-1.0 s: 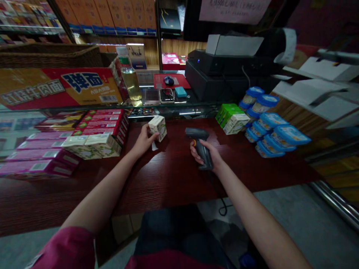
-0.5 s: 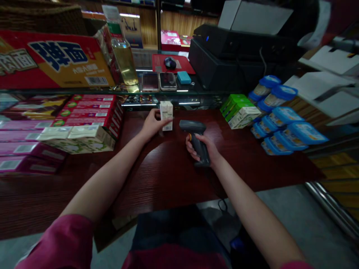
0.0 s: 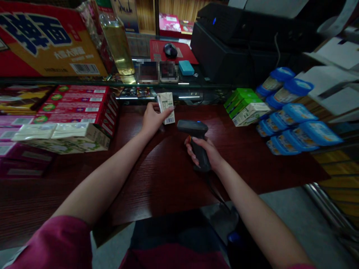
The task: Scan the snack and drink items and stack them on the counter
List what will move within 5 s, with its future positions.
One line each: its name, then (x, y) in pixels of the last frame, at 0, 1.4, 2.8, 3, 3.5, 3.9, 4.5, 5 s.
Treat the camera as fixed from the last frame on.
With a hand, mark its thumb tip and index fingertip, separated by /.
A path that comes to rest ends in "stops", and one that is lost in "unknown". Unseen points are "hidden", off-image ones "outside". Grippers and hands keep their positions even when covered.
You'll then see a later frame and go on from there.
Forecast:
dark handheld barcode scanner: (197, 142) (209, 136) (166, 143) (143, 141) (145, 136) (207, 139) (265, 148) (263, 149)
cream drink carton: (167, 108) (172, 123) (60, 157) (59, 153) (62, 151) (48, 154) stops
cream drink carton: (251, 114) (251, 114) (251, 114) (251, 114) (251, 114) (251, 114) (253, 112) (222, 120)
left hand: (173, 109)/(161, 106) (171, 134)/(168, 118) (32, 183)/(41, 155) (26, 179)/(36, 151) (34, 176)/(38, 148) (155, 168)/(172, 155) (254, 119)/(259, 97) (225, 124)/(224, 106)
right hand: (192, 138)/(188, 142) (208, 127)/(201, 133) (161, 134)/(159, 141) (134, 127)/(135, 134) (139, 126)/(139, 132) (206, 128)/(202, 131) (273, 139)/(260, 140) (270, 139)/(255, 140)

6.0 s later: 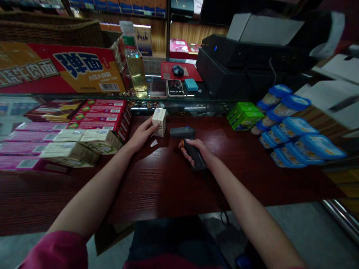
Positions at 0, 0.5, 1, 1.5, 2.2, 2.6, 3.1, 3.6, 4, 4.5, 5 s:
dark handheld barcode scanner: (189, 146) (189, 147) (194, 141) (198, 138) (198, 142) (199, 144) (198, 143) (204, 141) (245, 147) (258, 145) (251, 152)
cream drink carton: (159, 122) (159, 121) (163, 125) (168, 130) (133, 157) (99, 166) (93, 158) (93, 154) stops
green snack box: (248, 117) (248, 117) (248, 117) (248, 117) (248, 117) (248, 117) (248, 117) (248, 117) (248, 117) (249, 116) (200, 130)
left hand: (159, 125)/(161, 119) (161, 118)/(158, 118) (163, 125)/(161, 116) (163, 125)/(162, 113) (128, 158)/(139, 141) (90, 167)/(103, 152) (84, 161)/(92, 149) (144, 173)/(162, 165) (210, 145)/(218, 132) (242, 127)/(238, 122) (195, 137)/(193, 129)
right hand: (186, 140)/(182, 146) (184, 141)/(181, 146) (193, 135)/(187, 140) (195, 129)/(190, 135) (196, 133)/(190, 138) (198, 133)/(193, 139) (197, 133)/(192, 139) (204, 130)/(197, 137) (246, 138)/(237, 141) (264, 137)/(253, 139) (252, 145)/(240, 147)

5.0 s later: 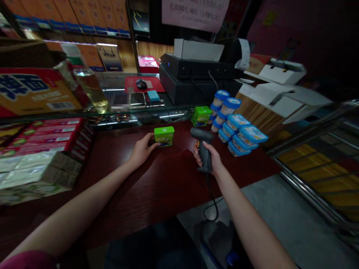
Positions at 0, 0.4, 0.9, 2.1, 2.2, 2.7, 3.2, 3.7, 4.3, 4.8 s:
dark handheld barcode scanner: (204, 148) (159, 140) (156, 141) (164, 140) (163, 140) (161, 141) (161, 142) (164, 140) (211, 144) (218, 143)
green snack box: (164, 136) (125, 129) (120, 126) (124, 133) (124, 132) (109, 132) (92, 127) (93, 124) (96, 123) (96, 123)
left hand: (160, 143)/(158, 136) (123, 135)/(124, 132) (117, 133)/(119, 130) (121, 140)/(111, 120) (124, 138)/(119, 120) (114, 134)/(119, 120) (99, 131)/(102, 116) (103, 131)/(101, 114) (194, 126)/(196, 112) (200, 123)/(205, 115)
right hand: (203, 142)/(196, 146) (156, 133)/(152, 139) (155, 134)/(150, 140) (161, 132)/(157, 138) (161, 132)/(157, 138) (159, 134)/(155, 140) (159, 135)/(156, 140) (162, 132)/(159, 138) (211, 135)/(205, 138) (220, 134)/(213, 136)

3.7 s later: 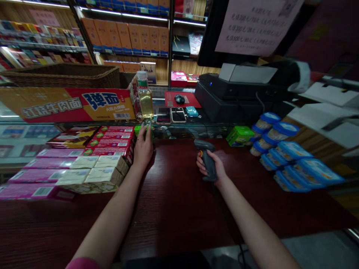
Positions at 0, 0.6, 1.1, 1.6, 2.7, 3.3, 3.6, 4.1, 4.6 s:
dark handheld barcode scanner: (207, 158) (260, 172) (268, 172) (246, 171) (205, 163) (208, 162) (208, 162) (209, 160) (233, 158)
green snack box: (242, 137) (242, 137) (246, 140) (191, 153) (167, 148) (156, 146) (153, 146) (146, 142) (144, 138)
left hand: (150, 141)/(152, 126) (235, 147)/(240, 133) (240, 144)/(248, 137) (189, 155)/(187, 141) (167, 154)/(160, 145) (154, 151)/(148, 141) (150, 152)/(151, 136) (149, 149)/(155, 135) (166, 152)/(171, 138)
right hand: (207, 151)/(201, 155) (260, 162)/(250, 163) (272, 163)/(260, 162) (243, 160)/(234, 166) (202, 152)/(197, 162) (204, 151)/(200, 160) (204, 151)/(200, 159) (207, 150)/(202, 157) (232, 149)/(226, 153)

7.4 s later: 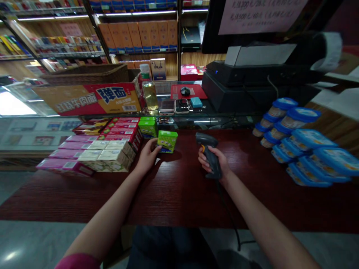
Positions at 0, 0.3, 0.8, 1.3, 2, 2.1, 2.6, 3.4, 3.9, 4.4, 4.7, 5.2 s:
dark handheld barcode scanner: (210, 154) (209, 156) (210, 156) (210, 155) (272, 178) (304, 199) outside (211, 157) (193, 159) (200, 156) (203, 157) (203, 158)
green snack box: (167, 141) (153, 145) (149, 141) (146, 134) stops
blue rectangular snack tub: (337, 162) (337, 162) (337, 162) (337, 162) (337, 162) (337, 162) (340, 160) (173, 141) (171, 140) (172, 142) (167, 154) (149, 148)
left hand: (161, 146)/(160, 139) (150, 152)/(145, 139) (150, 148)/(156, 134) (146, 141)/(150, 128) (211, 160)/(223, 146) (240, 163)/(254, 147) (354, 176)/outside (171, 138)/(173, 134) (164, 134)/(169, 132) (170, 140)/(168, 136) (164, 162)/(167, 153) (152, 155)/(152, 149)
right hand: (207, 147)/(202, 151) (206, 149)/(202, 154) (207, 149)/(203, 153) (208, 148)/(204, 151) (272, 172)/(261, 170) (304, 193)/(291, 187) outside (207, 150)/(204, 155) (186, 155)/(185, 159) (195, 151)/(192, 155) (199, 151)/(195, 154) (198, 152)/(196, 155)

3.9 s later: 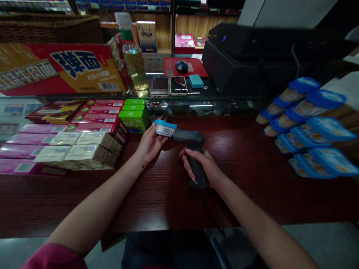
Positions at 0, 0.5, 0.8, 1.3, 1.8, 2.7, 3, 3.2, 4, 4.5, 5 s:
dark handheld barcode scanner: (194, 155) (202, 152) (205, 152) (205, 153) (212, 153) (357, 229) (324, 209) (247, 169) (199, 149) (201, 150) (203, 151)
blue rectangular snack tub: (165, 129) (167, 132) (161, 146) (138, 138) (134, 135) (133, 135) (133, 135) (133, 135) (133, 135) (133, 135) hidden
blue rectangular snack tub: (331, 162) (331, 162) (331, 162) (331, 162) (331, 162) (328, 161) (250, 147) (192, 132) (165, 126) (165, 127) (125, 133)
left hand: (156, 122)/(162, 119) (164, 131)/(162, 125) (158, 158)/(160, 146) (142, 149)/(142, 142) (144, 147)/(140, 132) (327, 172)/(341, 167) (251, 150)/(249, 141) (187, 132)/(189, 128) (154, 123)/(157, 121) (155, 123)/(157, 122) (130, 140)/(129, 133)
right hand: (186, 150)/(183, 155) (196, 145)/(192, 149) (201, 144)/(195, 148) (200, 146)/(196, 149) (209, 145)/(203, 148) outside/(344, 207) (335, 198)/(300, 188) (251, 157)/(231, 160) (197, 136)/(188, 149) (200, 137)/(188, 151) (200, 139)/(189, 150)

